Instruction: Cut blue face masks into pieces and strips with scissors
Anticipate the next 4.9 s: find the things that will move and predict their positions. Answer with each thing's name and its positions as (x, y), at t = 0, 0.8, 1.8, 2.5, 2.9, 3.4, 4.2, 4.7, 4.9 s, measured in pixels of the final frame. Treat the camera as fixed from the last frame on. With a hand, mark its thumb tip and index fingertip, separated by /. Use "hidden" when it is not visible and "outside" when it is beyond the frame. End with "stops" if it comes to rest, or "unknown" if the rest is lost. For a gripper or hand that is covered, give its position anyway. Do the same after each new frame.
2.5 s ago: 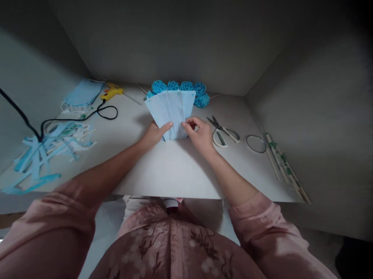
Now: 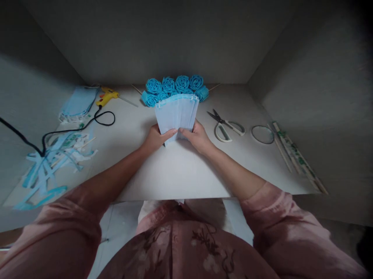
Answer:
stack of blue face masks: (177, 116) (170, 112) (176, 115) (171, 116) (168, 112) (179, 106) (174, 115) (174, 111) (174, 111)
left hand: (177, 130)/(172, 126) (173, 124)/(175, 119) (174, 126)/(174, 124) (174, 129)/(171, 123) (171, 125)/(168, 121) (170, 123)/(167, 115) (171, 124)/(169, 120) (174, 126)/(171, 119) (175, 128)/(171, 119)
right hand: (179, 128)/(178, 117) (182, 121)/(184, 118) (182, 123)/(178, 119) (177, 127)/(176, 116) (177, 128)/(177, 129) (180, 125)/(179, 126) (178, 128)/(177, 126) (180, 125)/(180, 118) (180, 126)/(180, 119)

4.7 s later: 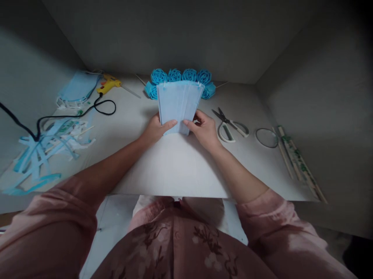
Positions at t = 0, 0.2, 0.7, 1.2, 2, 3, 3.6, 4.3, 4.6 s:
stack of blue face masks: (179, 105) (179, 105) (176, 109) (180, 108) (175, 109) (177, 112) stops
left hand: (177, 121)/(174, 113) (178, 123)/(175, 113) (176, 121)/(174, 116) (176, 119)/(173, 112) (176, 119)/(172, 115) (178, 122)/(174, 119) stops
right hand: (184, 121)/(184, 113) (184, 121)/(184, 115) (184, 120)/(184, 118) (191, 113)/(195, 98) (193, 114)/(202, 104) (192, 113)/(199, 102) (191, 116)/(190, 111) (196, 112)/(195, 111) (197, 111)/(201, 107)

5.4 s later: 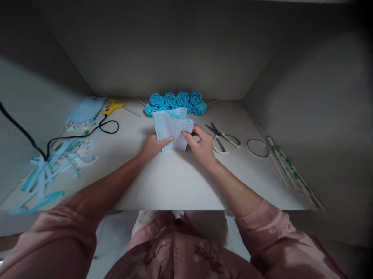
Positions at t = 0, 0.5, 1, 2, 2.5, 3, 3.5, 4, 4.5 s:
stack of blue face masks: (173, 129) (173, 130) (169, 126) (171, 124) (174, 124) (174, 125) (170, 127) (171, 135) (172, 138)
left hand: (174, 138)/(171, 135) (175, 140)/(172, 135) (172, 135)/(169, 133) (173, 137)/(170, 133) (165, 127)/(170, 130) (158, 122)/(170, 127) (154, 118)/(173, 126) (171, 138)/(169, 128) (166, 128)/(169, 130)
right hand: (184, 132)/(184, 134) (184, 131)/(185, 133) (178, 136)/(179, 138) (176, 138)/(179, 138) (180, 134)/(184, 141) (184, 131)/(189, 133) (177, 134)/(178, 136) (180, 130)/(185, 137) (182, 133)/(188, 140)

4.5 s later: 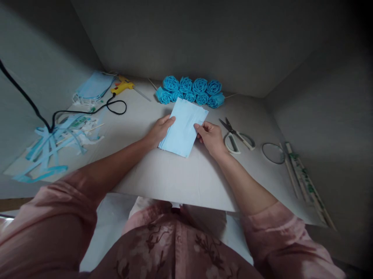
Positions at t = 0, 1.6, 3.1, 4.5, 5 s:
blue pleated face mask: hidden (183, 129) (179, 119) (193, 78) (193, 86)
white-handled scissors: (235, 136) (235, 136) (234, 124) (221, 129) (222, 129)
left hand: (178, 116)/(180, 119) (182, 118)/(189, 118) (186, 128)/(187, 127) (218, 87)/(205, 95) (219, 93)/(208, 106)
right hand: (194, 124)/(199, 133) (208, 114)/(203, 121) (225, 116)/(218, 115) (215, 127)/(206, 114) (216, 125)/(208, 117)

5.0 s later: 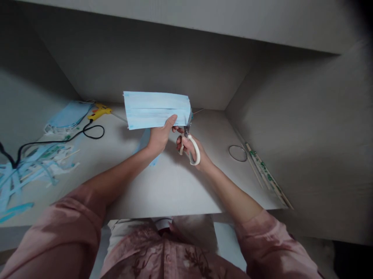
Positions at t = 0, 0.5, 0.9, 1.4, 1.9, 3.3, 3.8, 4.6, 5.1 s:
blue pleated face mask: (157, 110) (156, 111) (156, 111) (156, 111) (155, 113) (156, 115) (150, 112) (158, 116) (158, 117)
left hand: (177, 114)/(173, 123) (179, 119)/(174, 127) (179, 118)/(175, 126) (178, 119)/(174, 126) (177, 121)/(174, 127) (179, 121)/(174, 132) (173, 116)/(170, 126) (181, 124)/(175, 134) (181, 125)/(175, 134)

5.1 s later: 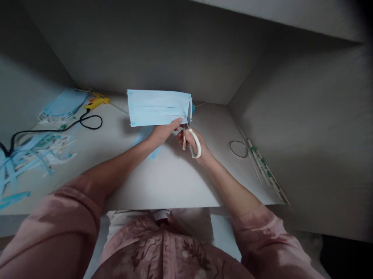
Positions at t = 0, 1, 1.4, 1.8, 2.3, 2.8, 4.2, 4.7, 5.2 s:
blue pleated face mask: (159, 108) (159, 110) (160, 109) (160, 109) (164, 108) (167, 110) (169, 112) (164, 103) (165, 107)
left hand: (183, 117)/(176, 127) (182, 119)/(175, 128) (179, 113)/(177, 125) (179, 112)/(176, 122) (177, 111)/(176, 120) (177, 109)/(178, 125) (178, 112)/(179, 125) (177, 107)/(178, 109) (178, 107)/(177, 105)
right hand: (186, 130)/(179, 132) (186, 127)/(183, 138) (185, 128)/(183, 139) (186, 128)/(182, 139) (187, 128)/(181, 136) (189, 128)/(183, 135) (189, 128)/(185, 137) (189, 129)/(186, 139) (188, 130)/(183, 138)

